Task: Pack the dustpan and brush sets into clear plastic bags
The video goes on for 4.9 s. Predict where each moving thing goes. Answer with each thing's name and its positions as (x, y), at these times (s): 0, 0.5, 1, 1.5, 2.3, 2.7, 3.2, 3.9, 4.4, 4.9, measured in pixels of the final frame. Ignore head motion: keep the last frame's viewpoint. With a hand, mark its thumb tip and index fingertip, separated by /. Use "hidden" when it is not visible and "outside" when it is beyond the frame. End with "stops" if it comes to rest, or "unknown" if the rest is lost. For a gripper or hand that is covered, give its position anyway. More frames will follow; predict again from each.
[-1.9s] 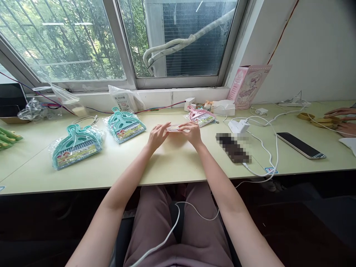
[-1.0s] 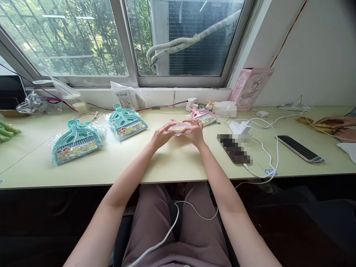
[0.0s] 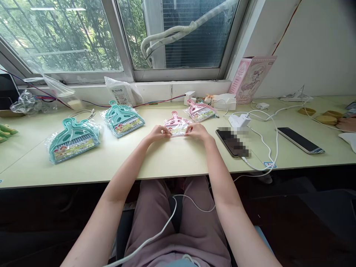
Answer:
left hand: (171, 136)/(171, 136) (169, 136)/(169, 136) (169, 140)/(173, 129) (173, 134)/(172, 133) (174, 123)/(174, 123) (178, 124)/(171, 111) (172, 120)/(174, 115) (175, 124)/(177, 113) (178, 135)/(186, 133) (178, 128)/(178, 119)
right hand: (185, 135)/(186, 133) (188, 134)/(191, 132) (188, 130)/(188, 132) (190, 128)/(191, 130) (180, 127)/(179, 122) (180, 119)/(179, 121) (176, 120)/(175, 120) (178, 120)/(179, 123) (181, 130)/(183, 131) (181, 127)/(185, 130)

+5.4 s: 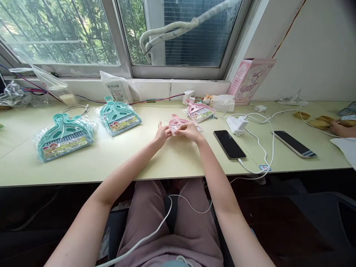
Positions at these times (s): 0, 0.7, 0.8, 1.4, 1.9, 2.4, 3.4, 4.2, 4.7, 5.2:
bagged pink dustpan and brush set: (180, 124) (179, 122) (178, 122) (177, 121) (167, 118) stops
left hand: (171, 125)/(163, 119) (170, 130)/(169, 123) (169, 129)/(167, 123) (168, 129)/(165, 121) (160, 123)/(153, 116) (159, 123)/(154, 117) (159, 123)/(153, 118) (159, 122)/(155, 118) (155, 123)/(151, 116) (155, 125)/(156, 114)
right hand: (173, 132)/(177, 134) (169, 138)/(168, 139) (169, 138)/(168, 139) (170, 134)/(167, 134) (169, 133)/(170, 136) (178, 124)/(177, 125) (170, 135)/(168, 127) (168, 134)/(167, 126) (185, 126)/(176, 117) (186, 124)/(180, 110)

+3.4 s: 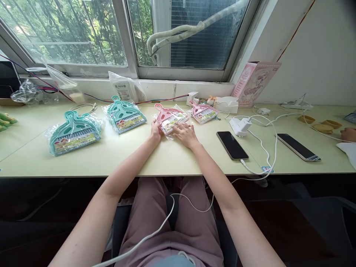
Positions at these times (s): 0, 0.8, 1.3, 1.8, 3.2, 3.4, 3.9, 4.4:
bagged pink dustpan and brush set: (171, 119) (172, 119) (169, 118) (170, 119) (173, 120) (172, 121) (176, 122) (183, 116)
left hand: (163, 122)/(158, 118) (164, 122)/(159, 118) (160, 122)/(155, 116) (159, 124)/(160, 114) (169, 127)/(166, 113) (169, 129)/(167, 113) (172, 128)/(165, 111) (176, 125)/(176, 117)
right hand: (174, 134)/(172, 127) (172, 134)/(171, 126) (188, 126)/(180, 117) (189, 124)/(184, 110) (187, 120)/(187, 119) (186, 122)/(188, 117) (187, 123)/(188, 123) (194, 122)/(196, 120)

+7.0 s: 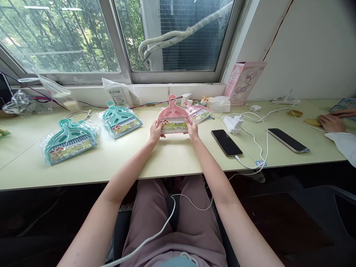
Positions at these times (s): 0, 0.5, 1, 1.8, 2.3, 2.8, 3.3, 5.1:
bagged pink dustpan and brush set: (174, 119) (174, 120) (172, 122) (124, 123) (120, 131) (115, 124) (116, 123) (117, 130)
pink dustpan: (199, 112) (199, 112) (199, 112) (199, 112) (196, 114) (184, 121) (170, 119) (158, 121)
pink hand brush with white bristles: (198, 111) (198, 111) (198, 111) (198, 111) (196, 113) (183, 120) (169, 119) (156, 119)
clear plastic bag: (200, 113) (200, 113) (200, 113) (200, 113) (197, 114) (185, 122) (171, 120) (158, 121)
colorful paper label card: (202, 116) (202, 116) (202, 116) (202, 116) (201, 117) (191, 123) (176, 119) (162, 126)
left hand: (165, 122)/(162, 124) (165, 120)/(163, 124) (161, 123)/(163, 125) (116, 124)/(108, 118) (145, 124)/(144, 118) (140, 119)/(140, 116) (134, 114)/(134, 111) (148, 121)/(148, 117)
right hand: (184, 119)/(184, 121) (187, 119)/(186, 122) (189, 116)/(183, 120) (190, 128)/(190, 121) (194, 122)/(192, 121) (176, 129)/(175, 128) (178, 126)/(174, 124) (170, 133)/(167, 135)

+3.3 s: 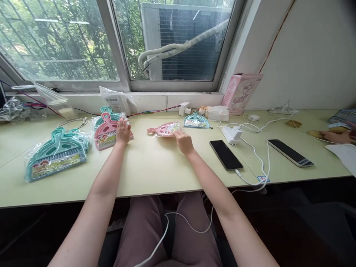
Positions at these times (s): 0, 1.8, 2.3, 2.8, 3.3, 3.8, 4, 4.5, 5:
pink dustpan: (167, 130) (154, 131) (156, 130) (158, 130) (165, 131) (175, 125) (186, 121) (166, 129) (159, 130)
pink hand brush with white bristles: (166, 129) (153, 129) (155, 128) (157, 129) (164, 130) (175, 123) (186, 119) (166, 128) (157, 129)
clear plastic bag: (169, 130) (155, 131) (156, 132) (158, 132) (157, 134) (152, 130) (150, 128) (145, 123) (145, 123)
colorful paper label card: (174, 129) (158, 137) (161, 138) (162, 139) (169, 139) (180, 132) (189, 128) (174, 135) (191, 139)
left hand: (130, 123)/(131, 120) (145, 130)/(145, 126) (147, 130)/(148, 126) (148, 128)/(149, 125) (148, 128)/(154, 126) unknown
right hand: (176, 136)/(171, 134) (167, 143)/(164, 145) (170, 141)/(167, 139) (162, 139)/(163, 139) (169, 135)/(172, 135) (181, 131)/(184, 130) (187, 129)/(190, 129) (177, 133)/(178, 131) (194, 136)/(198, 131)

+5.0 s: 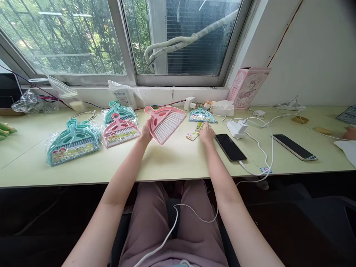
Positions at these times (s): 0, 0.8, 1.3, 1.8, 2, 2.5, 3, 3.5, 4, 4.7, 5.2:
pink dustpan: (165, 122) (183, 146) (181, 147) (176, 145) (174, 145) (175, 138) (174, 138) (174, 143) (174, 142) (165, 140) (158, 141)
pink hand brush with white bristles: (164, 121) (182, 145) (180, 146) (173, 144) (172, 143) (174, 136) (174, 137) (173, 142) (173, 140) (191, 129) (188, 139)
left hand: (152, 116)/(157, 115) (177, 135)/(178, 137) (169, 134)/(171, 134) (171, 134)/(171, 137) (172, 133)/(172, 135) (172, 126)/(172, 126) (171, 124)/(173, 126) (170, 131)/(172, 133) (170, 129)/(172, 130) (157, 128)/(160, 129) (156, 129)/(157, 130)
right hand: (198, 129)/(202, 125) (192, 125)/(189, 125) (178, 135)/(182, 140) (179, 136)/(178, 140) (177, 132)/(178, 138) (180, 126)/(180, 134) (180, 125)/(181, 134) (177, 132)/(178, 137) (179, 129)/(178, 136) (198, 120)/(192, 129) (196, 128)/(195, 133)

